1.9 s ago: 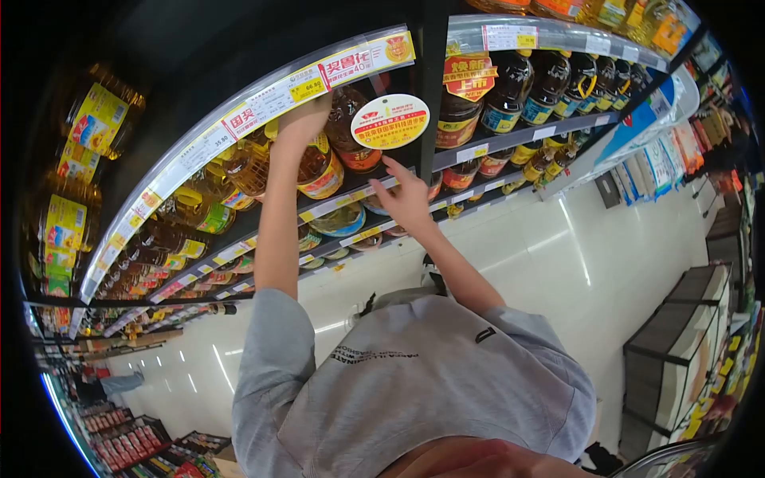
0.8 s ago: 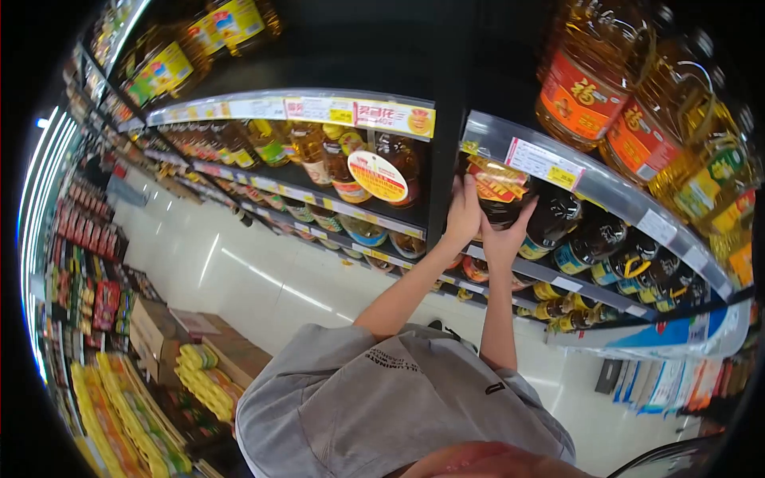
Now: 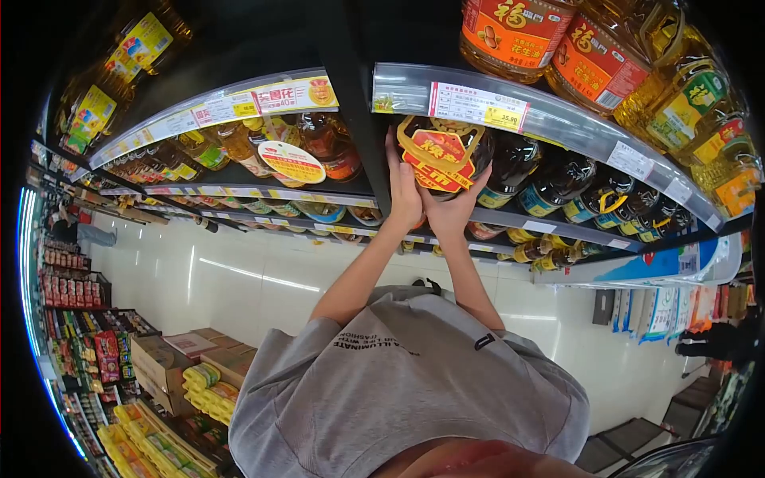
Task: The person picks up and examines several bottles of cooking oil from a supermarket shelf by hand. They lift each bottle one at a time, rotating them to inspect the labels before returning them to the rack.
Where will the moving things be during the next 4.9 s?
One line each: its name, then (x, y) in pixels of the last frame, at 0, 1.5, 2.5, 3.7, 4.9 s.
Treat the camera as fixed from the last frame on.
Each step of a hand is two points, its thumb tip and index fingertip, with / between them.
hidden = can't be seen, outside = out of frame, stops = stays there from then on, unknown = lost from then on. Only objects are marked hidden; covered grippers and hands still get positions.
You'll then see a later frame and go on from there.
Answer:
large red-label peanut oil jug: (442, 158) (439, 161) (468, 162) (464, 161) (480, 178)
left hand: (403, 159)/(392, 132) (388, 131)/(389, 117) (468, 145)/(458, 126) (425, 168)/(417, 149) (411, 134)/(414, 136)
right hand: (417, 180)/(490, 160) (498, 168)/(533, 163) (481, 141)/(510, 127) (498, 126)/(515, 123) (555, 218)/(564, 204)

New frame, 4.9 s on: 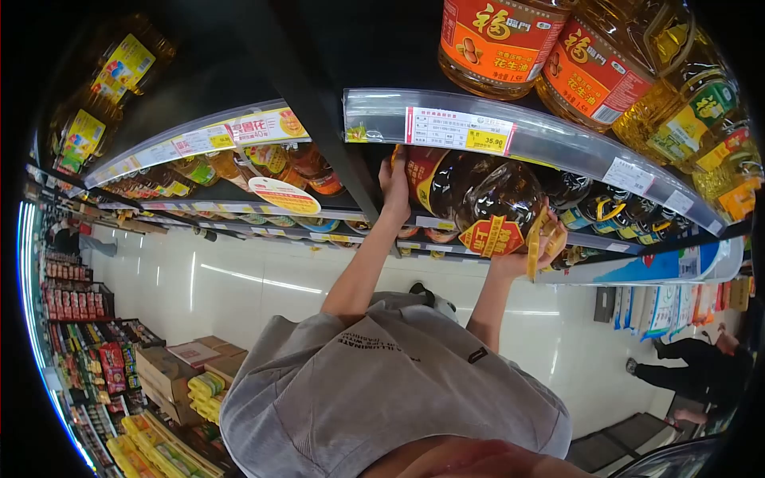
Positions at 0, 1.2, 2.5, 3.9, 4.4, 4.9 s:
large red-label peanut oil jug: (469, 195) (326, 318) (104, 115) (103, 100) (100, 104) hidden
left hand: (398, 148)/(403, 148) (281, 299)/(311, 305) (75, 148)/(86, 128) (94, 136)/(105, 128) (101, 139)/(104, 116) unknown
right hand: (547, 235)/(558, 220) (373, 309)/(390, 289) unknown

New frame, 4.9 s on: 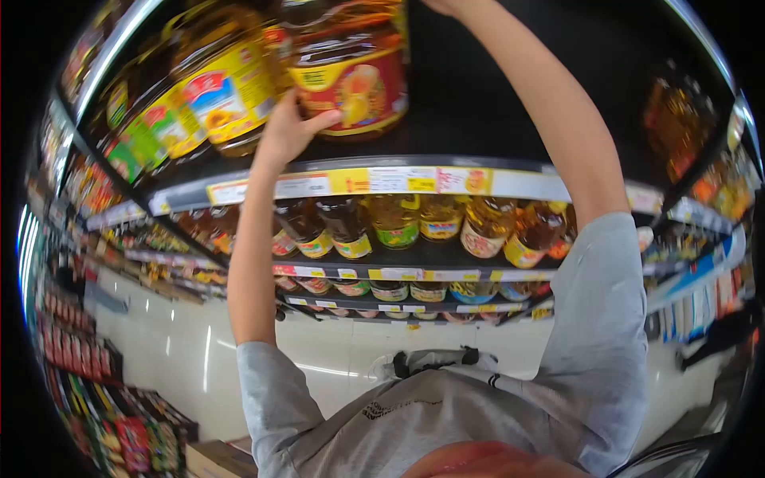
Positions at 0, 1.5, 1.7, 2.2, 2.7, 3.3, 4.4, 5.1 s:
small red-label oil bottle: hidden (637, 209) (631, 209) (612, 210) (594, 212) (608, 219) stops
dark blue-label oil bottle: hidden (652, 226) (652, 226) (652, 226) (652, 226) (652, 226) (654, 255) (635, 318)

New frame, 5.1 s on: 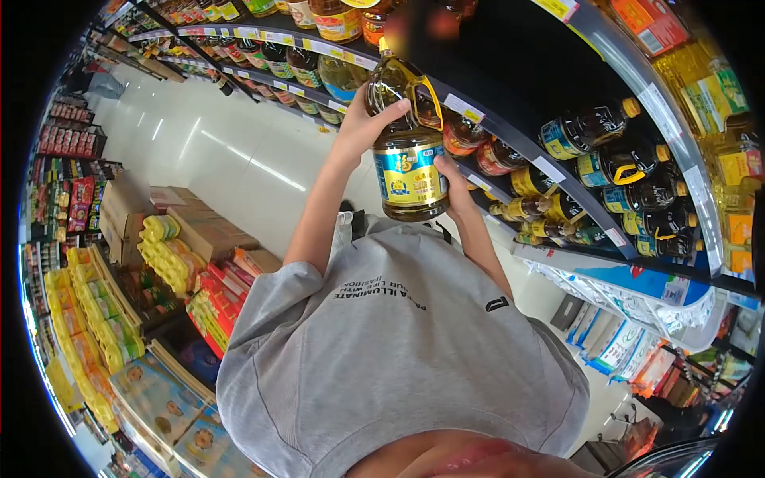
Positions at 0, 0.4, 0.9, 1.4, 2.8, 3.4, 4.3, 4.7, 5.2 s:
dark blue-label oil bottle: (406, 141) (304, 117) (177, 20) hidden hidden hidden hidden hidden hidden
dark blue-label oil bottle: (586, 129) (586, 129) (586, 129) (586, 129) (586, 129) (586, 129) (587, 128) (525, 153) (448, 140)
left hand: (407, 102)/(388, 85) (281, 80)/(285, 69) (139, 44)/outside unknown
right hand: (436, 157)/(424, 140) (336, 128)/(342, 119) (180, 78)/outside unknown

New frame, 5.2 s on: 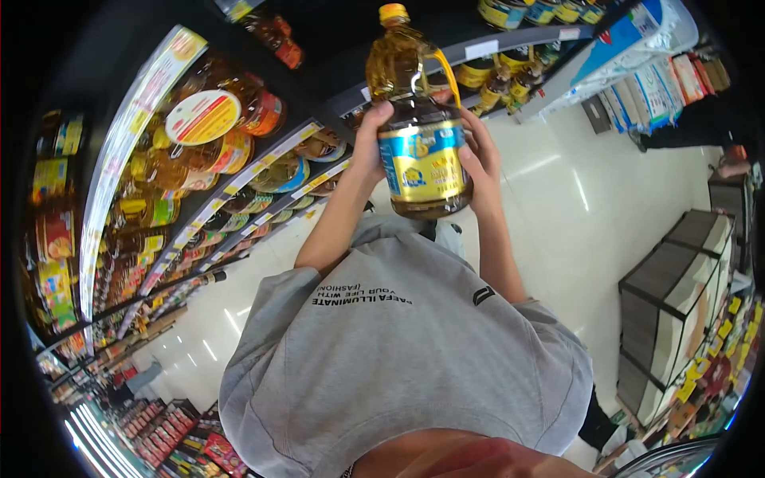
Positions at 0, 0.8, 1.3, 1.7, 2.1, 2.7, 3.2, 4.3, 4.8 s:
dark blue-label oil bottle: (417, 125) (81, 273) (36, 233) (47, 186) (48, 180) stops
dark blue-label oil bottle: (504, 10) (504, 10) (504, 10) (504, 10) (504, 10) (504, 10) (504, 10) (493, 63) (380, 125)
left hand: (384, 104)/(414, 106) (136, 283)/(58, 253) unknown
right hand: (455, 154)/(461, 114) (129, 307)/(64, 226) unknown

